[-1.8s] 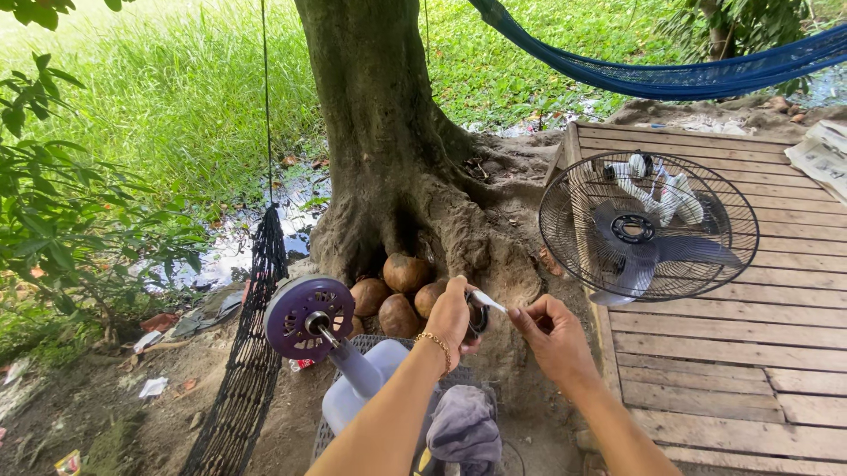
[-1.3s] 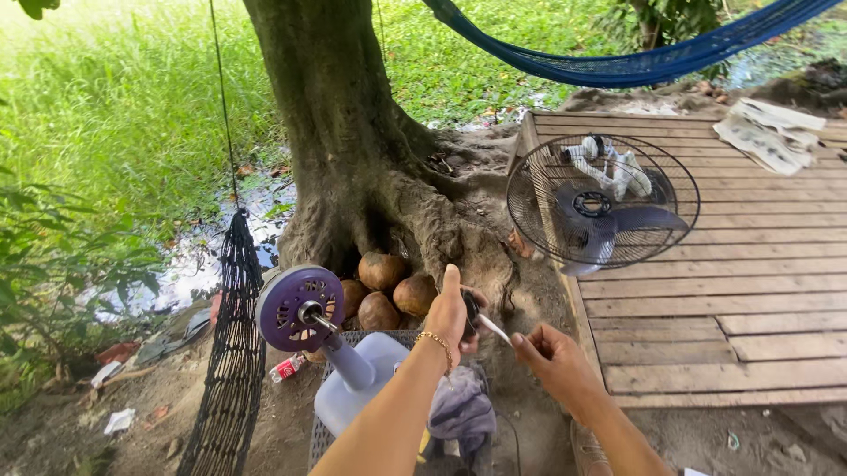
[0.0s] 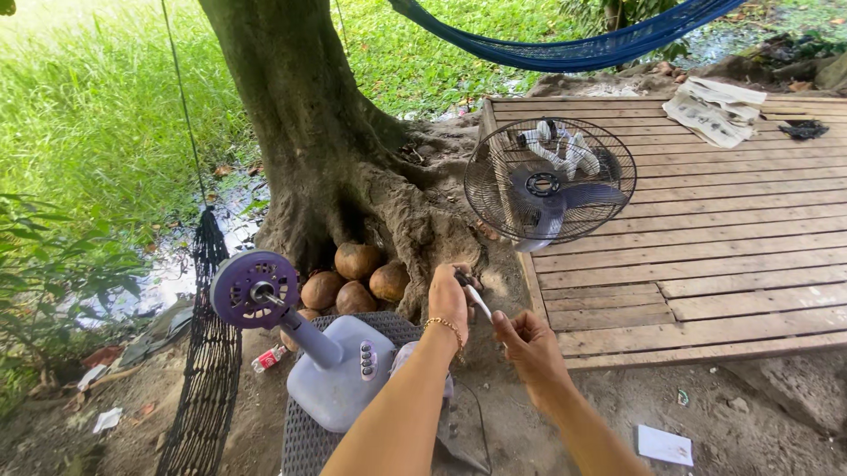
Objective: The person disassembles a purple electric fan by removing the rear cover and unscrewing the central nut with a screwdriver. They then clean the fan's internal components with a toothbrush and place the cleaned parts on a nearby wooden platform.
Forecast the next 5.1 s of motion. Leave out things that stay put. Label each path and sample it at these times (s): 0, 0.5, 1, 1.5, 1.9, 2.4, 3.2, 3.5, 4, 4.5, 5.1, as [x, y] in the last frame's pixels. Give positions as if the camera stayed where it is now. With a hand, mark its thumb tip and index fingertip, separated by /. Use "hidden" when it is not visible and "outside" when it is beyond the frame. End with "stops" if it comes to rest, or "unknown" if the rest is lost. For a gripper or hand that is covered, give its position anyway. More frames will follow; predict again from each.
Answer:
white toothbrush: [482, 305] [500, 233] [430, 173] [411, 85] [410, 113] [466, 99] [439, 203] [457, 199] [430, 143] [412, 179] [420, 177]
round black fan nut: [464, 282] [445, 239] [422, 190] [414, 139] [400, 119] [407, 131] [421, 207] [441, 201] [439, 239] [407, 192] [395, 193]
left hand: [449, 269]/[466, 268] [466, 238]/[473, 253] [390, 155]/[409, 165] [372, 87]/[396, 109] [348, 51]/[360, 57] [366, 90]/[399, 105] [392, 177]/[412, 185] [405, 173]/[441, 196] [408, 209]/[433, 228] [365, 159]/[396, 175] [356, 149]/[396, 170]
right hand: [496, 313]/[506, 335] [500, 252]/[496, 259] [453, 188]/[448, 201] [434, 99]/[435, 121] [427, 121]/[432, 149] [432, 114]/[448, 145] [451, 199]/[468, 221] [470, 196]/[478, 225] [443, 146]/[458, 175] [428, 182]/[440, 209] [441, 183]/[459, 208]

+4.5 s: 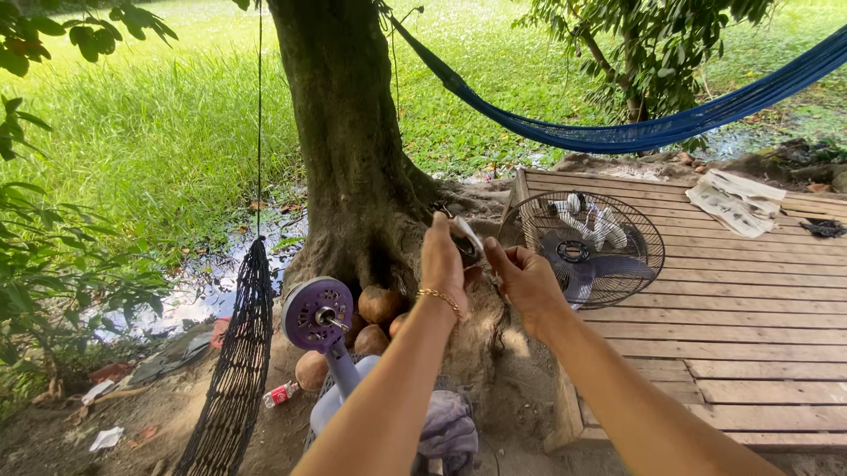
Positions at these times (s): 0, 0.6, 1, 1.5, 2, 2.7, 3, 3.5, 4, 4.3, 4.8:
white toothbrush: [474, 239] [484, 238] [484, 240] [479, 250] [500, 248] [509, 259] [503, 271] [484, 271] [483, 270] [473, 264] [473, 260]
round black fan nut: [467, 250] [463, 250] [458, 243] [462, 241] [464, 254] [447, 269] [459, 277] [476, 281] [462, 285] [456, 282] [465, 278]
left hand: [436, 218]/[458, 234] [437, 210]/[466, 231] [436, 207]/[463, 231] [441, 202]/[475, 228] [446, 215]/[476, 240] [430, 237]/[442, 261] [441, 239]/[457, 267] [454, 256]/[477, 267] [448, 259]/[465, 270] [445, 260]/[452, 261] [437, 235]/[463, 270]
right hand: [489, 244]/[495, 268] [503, 246]/[514, 270] [496, 243]/[510, 268] [495, 248]/[510, 269] [518, 252]/[535, 272] [520, 267]/[520, 284] [517, 275]/[520, 296] [504, 275]/[518, 296] [499, 275]/[515, 297] [488, 269]/[504, 294] [491, 268]/[508, 294]

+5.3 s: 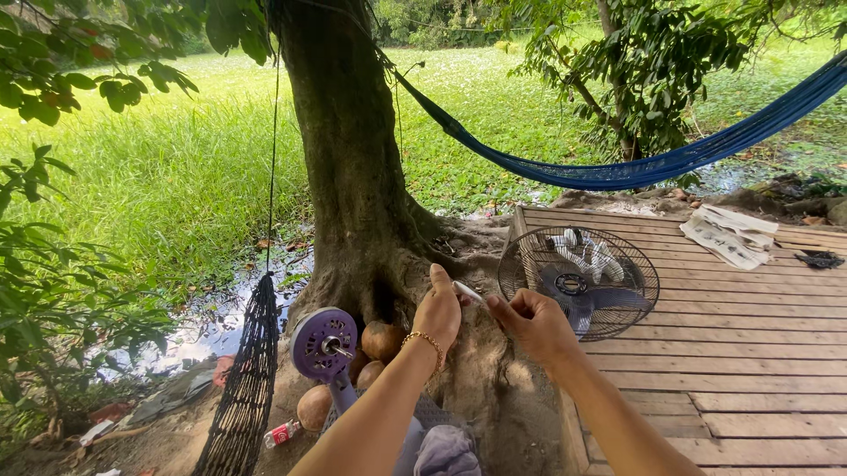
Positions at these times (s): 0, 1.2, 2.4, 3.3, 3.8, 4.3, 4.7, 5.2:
white toothbrush: [476, 297] [488, 307] [492, 324] [487, 322] [494, 321] [495, 320] [508, 326] [496, 328]
left hand: [433, 260]/[455, 286] [449, 262]/[479, 322] [444, 263]/[470, 296] [433, 299]/[450, 301] [446, 284]/[461, 283] [443, 287]/[457, 286] [442, 295]/[459, 294] [441, 298]/[459, 295]
right hand: [489, 302]/[515, 325] [504, 316]/[521, 337] [509, 331]/[526, 352] [504, 329]/[522, 348] [506, 332]/[518, 351] [513, 325]/[528, 345] [525, 334]/[538, 355] [510, 336]/[526, 356]

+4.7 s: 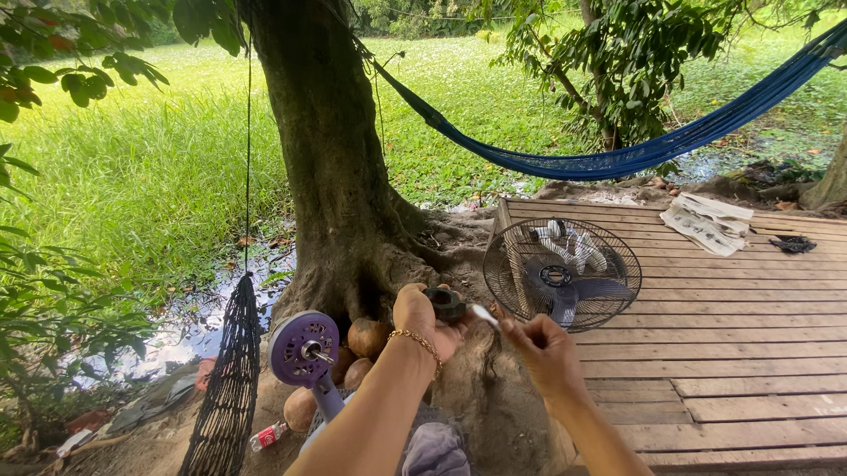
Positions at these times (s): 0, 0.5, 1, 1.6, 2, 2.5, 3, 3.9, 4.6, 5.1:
white toothbrush: [491, 320] [480, 322] [490, 307] [472, 318] [474, 318] [509, 310] [494, 332] [523, 316] [508, 325] [500, 323]
round black fan nut: [445, 304] [445, 304] [455, 307] [459, 310] [461, 312] [464, 315] [462, 325] [488, 325] [474, 330] [479, 328]
left hand: [424, 290]/[442, 288] [424, 293]/[442, 290] [434, 290]/[447, 295] [425, 295]/[439, 298] [430, 288]/[445, 295] [440, 270]/[473, 299] [440, 277]/[472, 320] [505, 338]/[491, 307] [486, 353]/[482, 317] [473, 333]/[476, 311]
right hand: [508, 327]/[521, 348] [494, 329]/[510, 349] [507, 315]/[519, 338] [488, 323]/[504, 341] [498, 321]/[511, 342] [525, 307]/[523, 336] [511, 321]/[534, 342] [533, 308]/[519, 334] [524, 322]/[526, 346] [517, 324]/[511, 357]

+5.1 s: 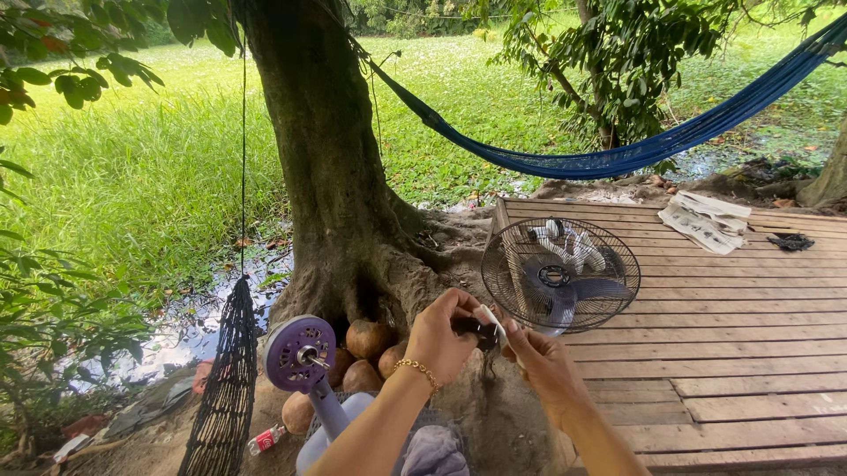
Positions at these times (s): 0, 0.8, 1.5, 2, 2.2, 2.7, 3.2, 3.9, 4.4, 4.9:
white toothbrush: [498, 325] [524, 313] [495, 331] [501, 326] [492, 335] [488, 337] [506, 324] [515, 322] [503, 309] [495, 331]
round black fan nut: [476, 332] [485, 348] [467, 330] [469, 329] [470, 325] [465, 330] [465, 327] [469, 332] [472, 338] [466, 325]
left hand: [470, 336]/[474, 314] [489, 353]/[476, 342] [469, 342]/[459, 324] [470, 344]/[461, 329] [469, 342]/[461, 330] [476, 336]/[453, 329] [465, 345]/[447, 333] [471, 351]/[447, 346] [482, 349]/[476, 337] [484, 345]/[451, 344]
right hand: [515, 327]/[509, 360] [527, 328]/[509, 339] [508, 328]/[511, 368] [514, 326]/[520, 363] [508, 326]/[513, 362] [502, 329]/[509, 368] [519, 322]/[520, 360] [529, 323]/[518, 350] [517, 320]/[495, 326] [512, 333]/[508, 361]

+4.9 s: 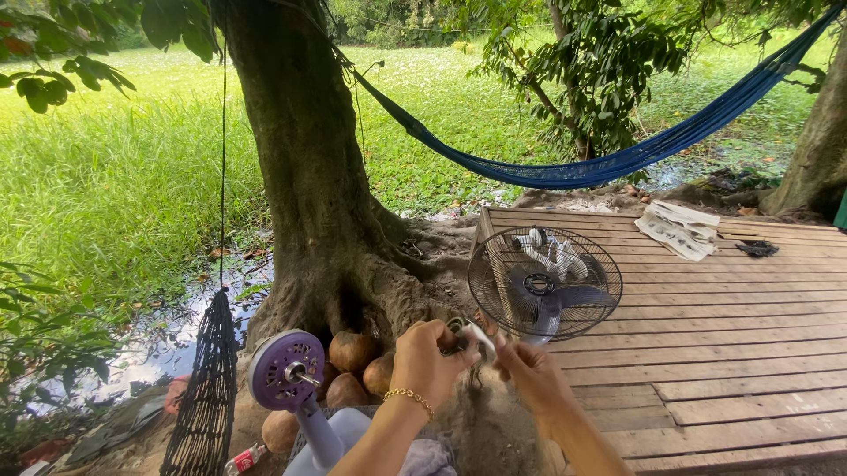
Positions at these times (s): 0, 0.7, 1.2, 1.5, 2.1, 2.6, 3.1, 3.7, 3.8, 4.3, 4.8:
white toothbrush: [486, 341] [493, 342] [464, 385] [452, 351] [453, 374] [441, 371] [440, 359] [467, 357] [484, 358] [534, 378] [555, 364]
round black fan nut: [458, 336] [463, 338] [445, 355] [431, 368] [393, 384] [410, 384] [420, 376] [448, 375] [459, 375] [513, 372] [524, 362]
left hand: [477, 356]/[444, 356] [466, 362]/[458, 348] [450, 386]/[442, 324] [438, 391]/[423, 328] [399, 373]/[411, 396] [411, 376]/[427, 379] [402, 352]/[435, 371] [438, 351]/[457, 366] [473, 359]/[472, 358] [526, 390]/[506, 351] [536, 387]/[516, 335]
right hand: [502, 343]/[499, 371] [509, 340]/[510, 373] [481, 371]/[494, 399] [465, 351]/[473, 380] [418, 413]/[416, 390] [406, 410]/[411, 371] [452, 371]/[461, 389] [483, 369]/[499, 395] [498, 367]/[514, 393] [547, 383]/[560, 413] [564, 371]/[567, 401]

